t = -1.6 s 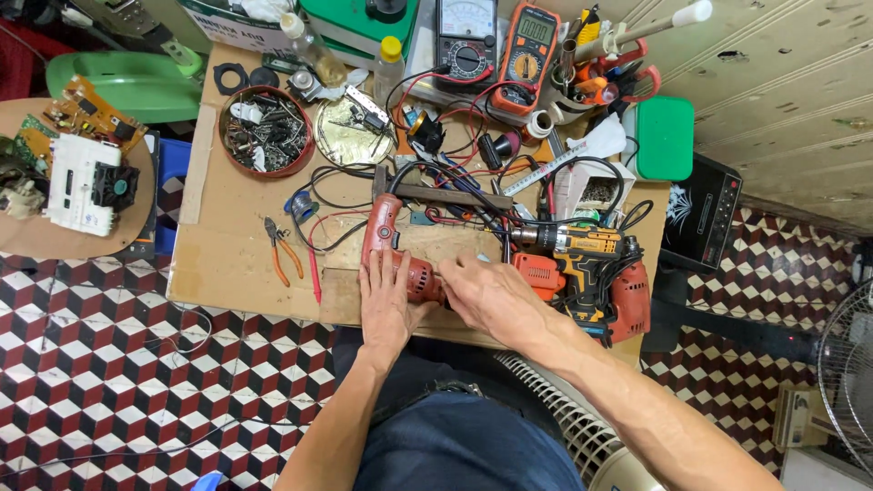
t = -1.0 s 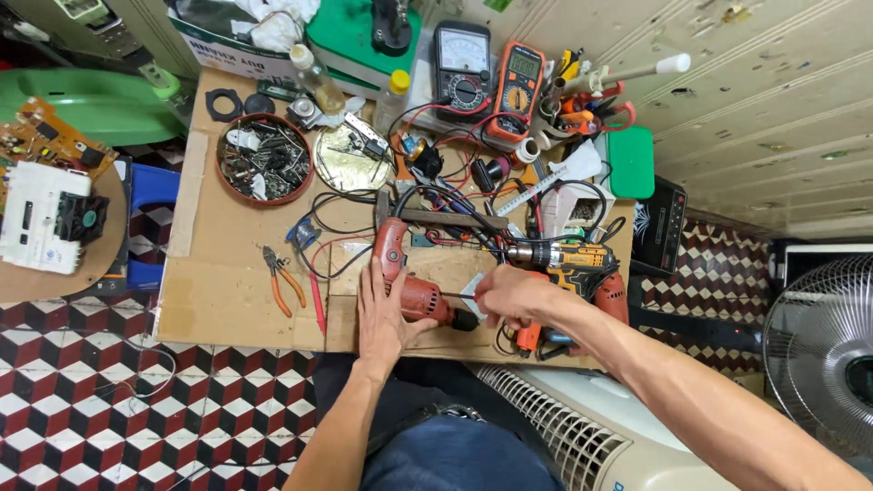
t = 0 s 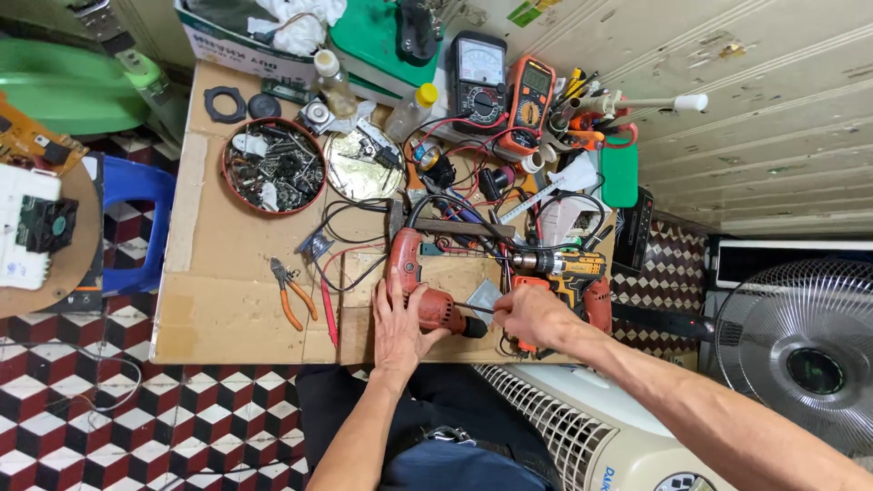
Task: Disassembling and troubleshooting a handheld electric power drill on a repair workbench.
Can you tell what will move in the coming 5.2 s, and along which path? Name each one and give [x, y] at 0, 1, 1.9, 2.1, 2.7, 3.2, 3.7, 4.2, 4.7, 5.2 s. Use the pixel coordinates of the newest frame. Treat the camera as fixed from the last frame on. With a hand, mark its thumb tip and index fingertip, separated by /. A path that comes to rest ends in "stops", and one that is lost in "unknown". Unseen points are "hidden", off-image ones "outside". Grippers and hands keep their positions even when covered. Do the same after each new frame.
red-handled screwdriver: [495, 312] [489, 306] [482, 305] [475, 312] [471, 312] [473, 304] [475, 299] stops
left hand: [445, 334]/[422, 284] [445, 334]/[421, 283] [445, 342]/[423, 286] [444, 343]/[422, 287] [452, 331]/[467, 297] [466, 316]/[470, 309] [478, 321]/[483, 314] [478, 324]/[483, 318] [477, 316]/[487, 308] [477, 315]/[482, 305]
right hand: [499, 318]/[498, 312] [480, 312]/[494, 296] [491, 307]/[512, 310] [496, 333]/[505, 323] [499, 338]/[500, 311] [497, 314]/[510, 322] [508, 313]/[518, 321] [507, 320]/[514, 317] stops

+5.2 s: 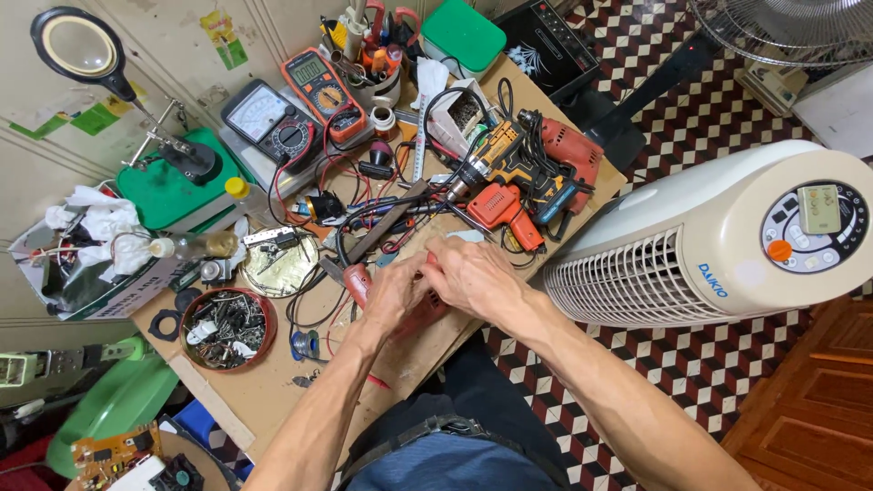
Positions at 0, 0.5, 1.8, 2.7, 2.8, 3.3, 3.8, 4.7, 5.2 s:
red-handled screwdriver: [432, 259] [431, 256] [467, 243] [393, 27] [380, 36] [412, 36] stops
yellow and black cordless drill: [501, 155] [501, 155] [501, 155] [501, 155] [501, 155] [509, 156] [513, 146] [560, 202] [517, 277]
left hand: [434, 277]/[432, 265] [432, 276]/[430, 262] [442, 326]/[424, 282] [431, 251]/[402, 238] [431, 248]/[402, 233] [431, 279]/[411, 266] [449, 290]/[420, 269] [450, 314]/[418, 280] [451, 312]/[416, 279]
right hand: [427, 268]/[437, 255] [423, 263]/[438, 255] [466, 252]/[462, 233] [380, 29]/[386, 7] [371, 47]/outside [547, 178]/[560, 161] [528, 169]/[540, 147] [545, 235]/[531, 221] [513, 307]/[513, 293]

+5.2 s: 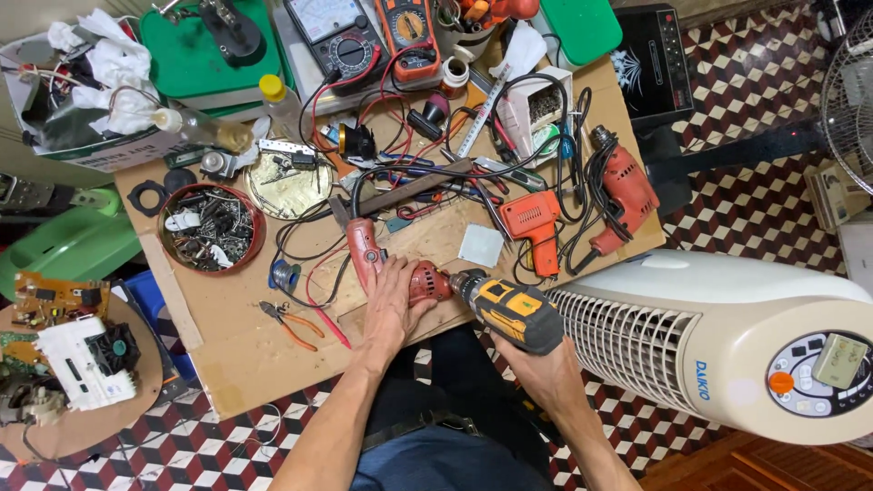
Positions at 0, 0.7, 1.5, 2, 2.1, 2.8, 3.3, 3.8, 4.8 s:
yellow and black cordless drill: [513, 311] [512, 300] [512, 297] [492, 277] [481, 270] [466, 270] [475, 270] [487, 263] [599, 180]
right hand: [496, 338]/[501, 322] [497, 329]/[501, 310] [497, 328]/[501, 306] [491, 312]/[493, 296] [488, 305]/[497, 295] [479, 301]/[481, 268] [473, 301]/[484, 284] [493, 297]/[500, 283] [576, 195]/[569, 194]

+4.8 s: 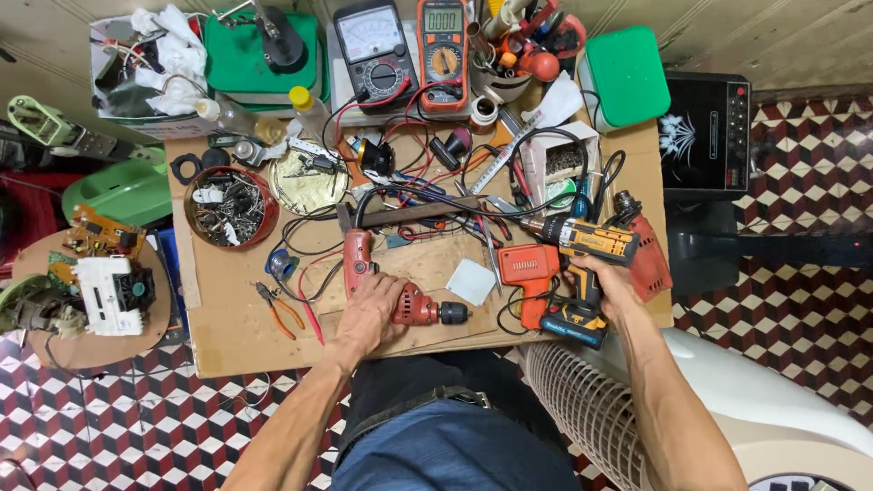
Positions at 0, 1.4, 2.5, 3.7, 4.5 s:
red corded power drill: [385, 297] [421, 296] [394, 311] [404, 302] [408, 302]
left hand: [398, 328]/[404, 282] [442, 331]/[422, 283] [307, 294]/[349, 281] [355, 330]/[356, 293] [357, 331]/[356, 295]
right hand: [574, 258]/[570, 255] [454, 302]/[451, 282] [339, 329]/[336, 295] [432, 311]/[437, 297] [440, 326]/[437, 312]

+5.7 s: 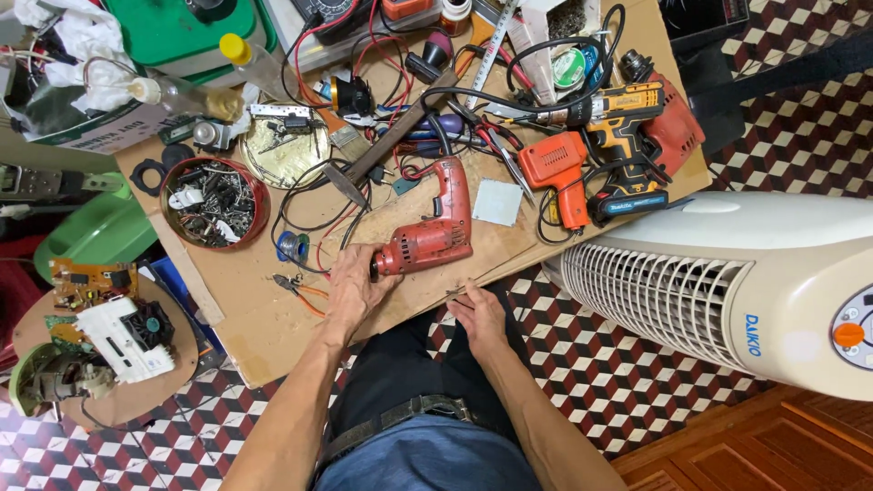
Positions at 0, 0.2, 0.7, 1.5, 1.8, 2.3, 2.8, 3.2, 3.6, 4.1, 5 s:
red corded power drill: [435, 237] [435, 234] [433, 236] [431, 228] [435, 232] [435, 232] [435, 231] [433, 233] [431, 234] [431, 230] [374, 230]
left hand: [399, 278]/[382, 247] [400, 278]/[384, 247] [404, 284]/[391, 260] [360, 210]/[356, 199] [391, 274]/[380, 243] [401, 276]/[383, 240] [415, 275]/[390, 232] [413, 270]/[389, 237] [413, 270]/[389, 236] [428, 275]/[415, 209] [359, 221]/[376, 202]
right hand: [468, 283]/[470, 286] [457, 286]/[464, 286] [433, 261]/[436, 258] [467, 199]/[462, 198] [469, 233]/[472, 228] [465, 235]/[465, 230] [462, 231]/[461, 220] [472, 215]/[470, 206] [462, 220]/[462, 203] [461, 216]/[460, 206] [411, 205]/[399, 186]

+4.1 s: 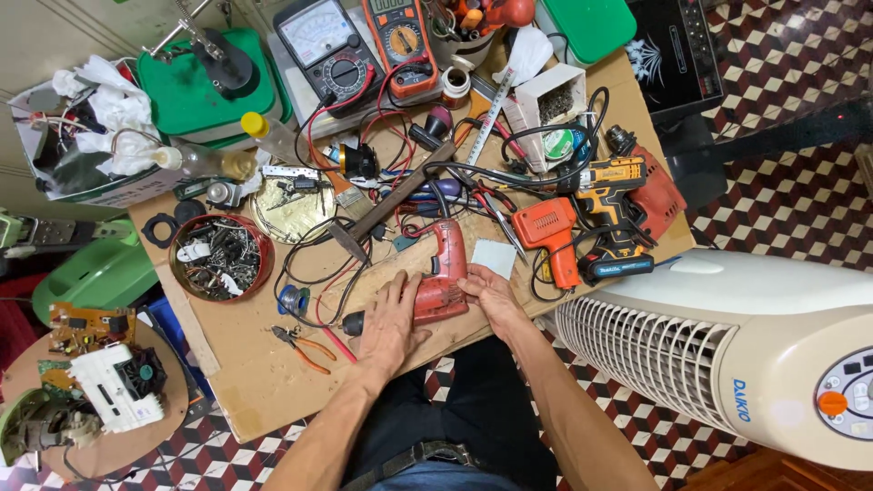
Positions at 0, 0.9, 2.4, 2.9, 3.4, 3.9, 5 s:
red corded power drill: [431, 293] [378, 301] [377, 294] [390, 318] [399, 318] [395, 321] [398, 331]
yellow and black cordless drill: [608, 184] [608, 184] [605, 184] [601, 187] [631, 197] [660, 218] [508, 293]
left hand: [427, 339]/[416, 275] [365, 294]/[380, 272] [354, 284]/[374, 274] [361, 317]/[382, 303] [372, 318]/[382, 299] [361, 326]/[386, 303] [391, 319]/[373, 291]
right hand: [460, 280]/[458, 269] [414, 279]/[402, 259] [614, 226]/[605, 223] [608, 210]/[622, 204] [613, 233]/[613, 217] [627, 247]/[602, 220] [501, 318]/[486, 290]

